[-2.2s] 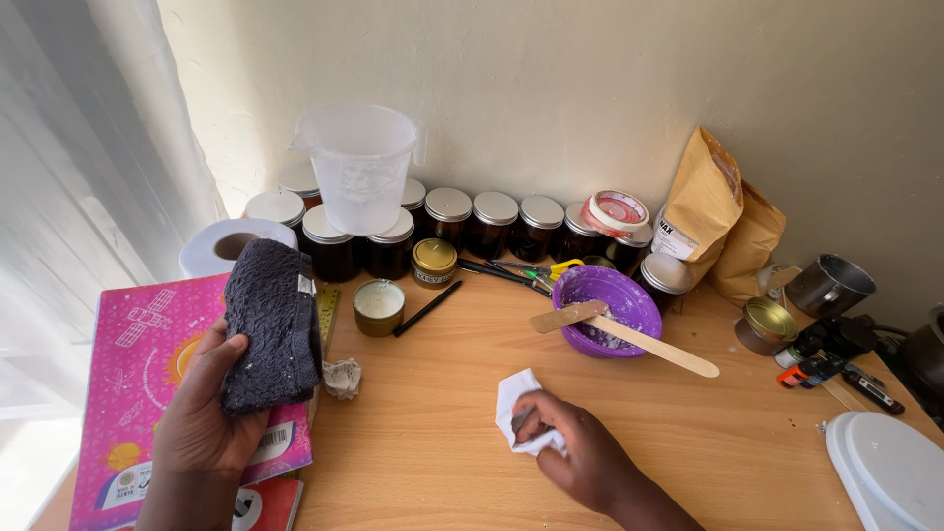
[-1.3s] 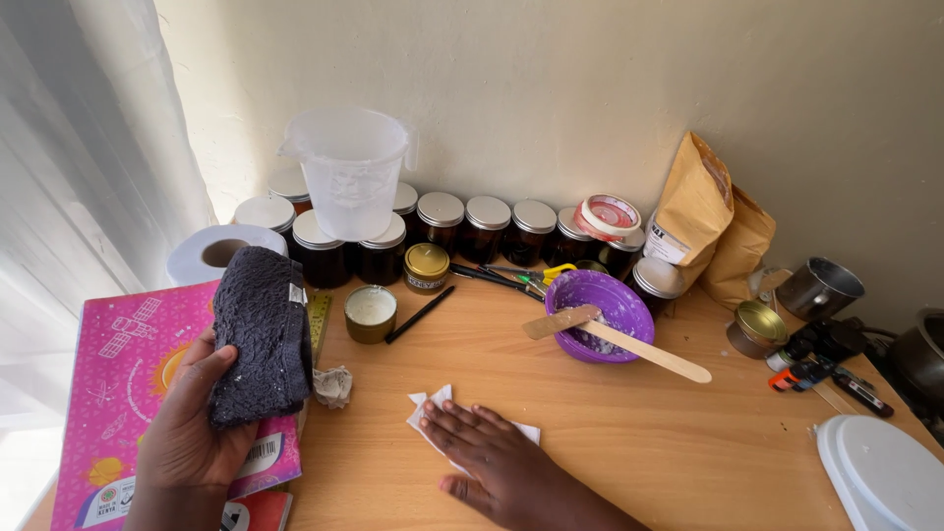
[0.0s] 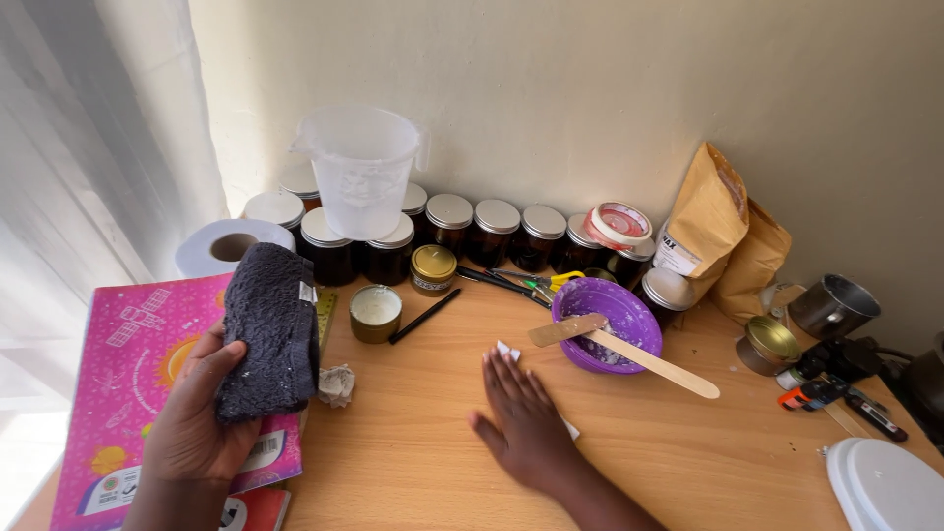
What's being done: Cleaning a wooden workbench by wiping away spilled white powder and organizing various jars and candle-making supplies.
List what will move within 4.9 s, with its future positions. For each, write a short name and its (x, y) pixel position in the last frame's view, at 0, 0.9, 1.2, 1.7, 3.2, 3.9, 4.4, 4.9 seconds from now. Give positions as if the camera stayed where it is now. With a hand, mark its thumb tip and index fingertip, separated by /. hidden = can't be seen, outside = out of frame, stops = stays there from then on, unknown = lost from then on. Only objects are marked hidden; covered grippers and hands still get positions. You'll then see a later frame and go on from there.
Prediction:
dark knitted cloth: (270, 330) (268, 332) (274, 330) (274, 332) (375, 312) (419, 383) (402, 398) (413, 398)
white paper tissue: (512, 358) (510, 375) (506, 325) (447, 343) (511, 317) (528, 472) (542, 404) (639, 445)
left hand: (242, 348)/(257, 312) (243, 347)/(254, 317) (244, 346)/(260, 312) (242, 347)/(255, 308) (377, 384)/(380, 326) (418, 417)/(425, 387) (471, 408)/(451, 377) (598, 354)/(566, 365)
right hand: (473, 413)/(485, 358) (516, 419)/(499, 379) (499, 352)/(496, 318) (454, 373)/(428, 353) (504, 350)/(489, 315) (519, 522)/(495, 485) (545, 440)/(508, 406) (660, 490)/(613, 450)

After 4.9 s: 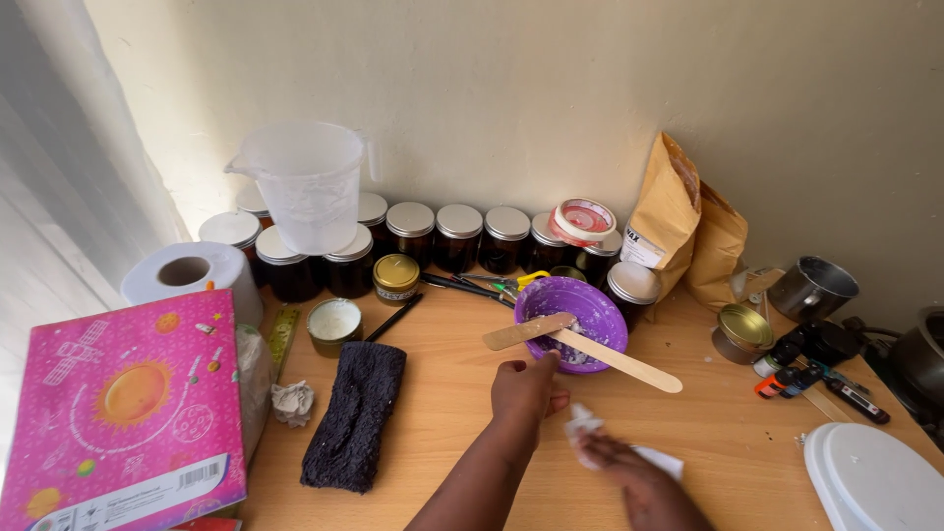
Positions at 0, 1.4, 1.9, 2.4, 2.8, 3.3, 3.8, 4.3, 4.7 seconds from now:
white paper tissue: (602, 442) (611, 444) (618, 455) (626, 468) (661, 368) (676, 356) (671, 325) (668, 321) (648, 347)
purple bowl with wooden sticks: (569, 323) (472, 321) (494, 325) (494, 336) (506, 354) (506, 353) (507, 353) (506, 353) (496, 359)
left hand: (553, 353)/(527, 365) (437, 350)/(447, 352) (464, 351)/(475, 354) (465, 362)/(473, 367) (475, 379)/(477, 393) (477, 383)/(474, 381) (477, 380)/(475, 378) (474, 381)/(455, 364) (456, 387)/(454, 398)
right hand: (624, 487)/(576, 449) (642, 446)/(637, 465) unknown

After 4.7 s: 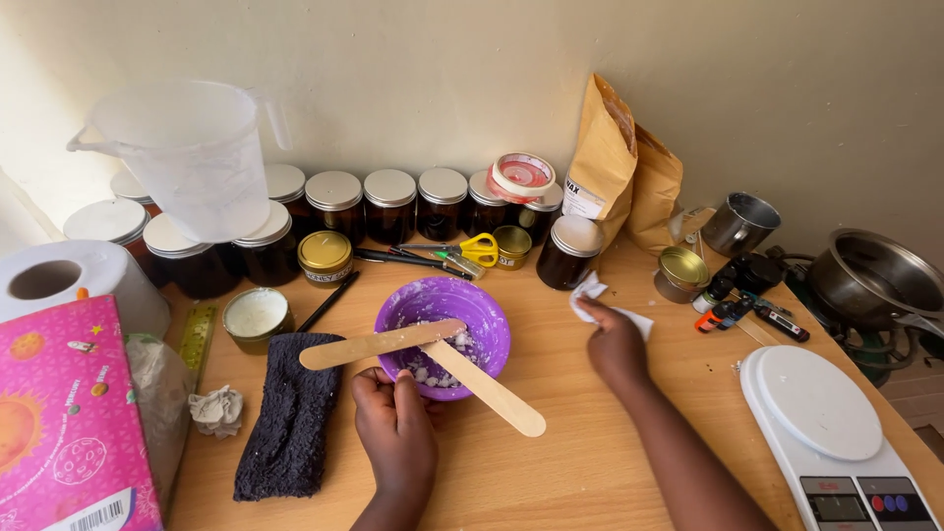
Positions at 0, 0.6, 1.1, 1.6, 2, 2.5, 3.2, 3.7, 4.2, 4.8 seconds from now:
white paper tissue: (597, 304) (536, 344) (643, 470) (558, 474) (548, 433) (592, 422) (516, 481) (579, 391) (613, 365) (637, 381)
purple bowl with wooden sticks: (443, 338) (442, 338) (446, 336) (446, 336) (446, 336) (446, 336) (446, 336) (446, 336) (446, 335) (424, 296)
left hand: (399, 375)/(399, 387) (396, 377)/(395, 384) (384, 391)/(388, 401) (569, 482)/(538, 462) (548, 448)/(546, 420) (485, 437)/(453, 447) (521, 476)/(509, 447) (447, 443)/(478, 409) (434, 426)/(456, 419) (441, 430)/(442, 364)
right hand: (605, 340)/(576, 300) (535, 370)/(502, 375) (647, 455)/(636, 431) (548, 438)/(540, 425) (541, 433)/(514, 409) (598, 383)/(587, 422) (520, 448)/(502, 447) (594, 403)/(594, 380) (613, 383)/(598, 371) (643, 399)/(637, 362)

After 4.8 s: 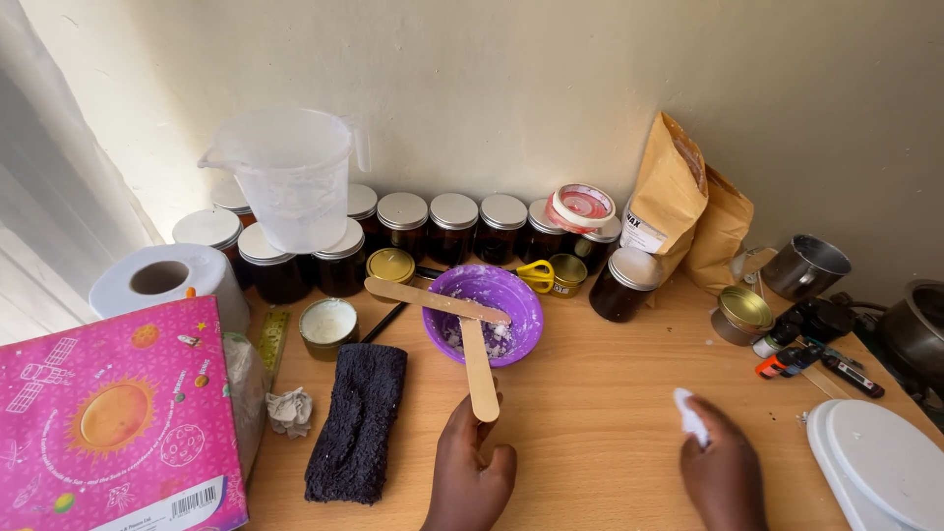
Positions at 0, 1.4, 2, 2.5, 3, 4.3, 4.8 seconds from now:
white paper tissue: (690, 417) (511, 471) (547, 422) (524, 435) (519, 437) (385, 442) (251, 342)
purple bowl with wooden sticks: (482, 316) (467, 298) stops
left hand: (495, 449)/(498, 384) (483, 407)/(465, 365) (515, 453)/(542, 408) (525, 440)/(516, 431) (481, 443)/(513, 423) (489, 476)/(483, 446) unknown
right hand: (697, 437)/(691, 398) (529, 471)/(518, 457) (537, 422)/(528, 394) (532, 435)/(516, 398) (522, 449)/(507, 407) (401, 447)/(423, 437) (284, 318)/(299, 275)

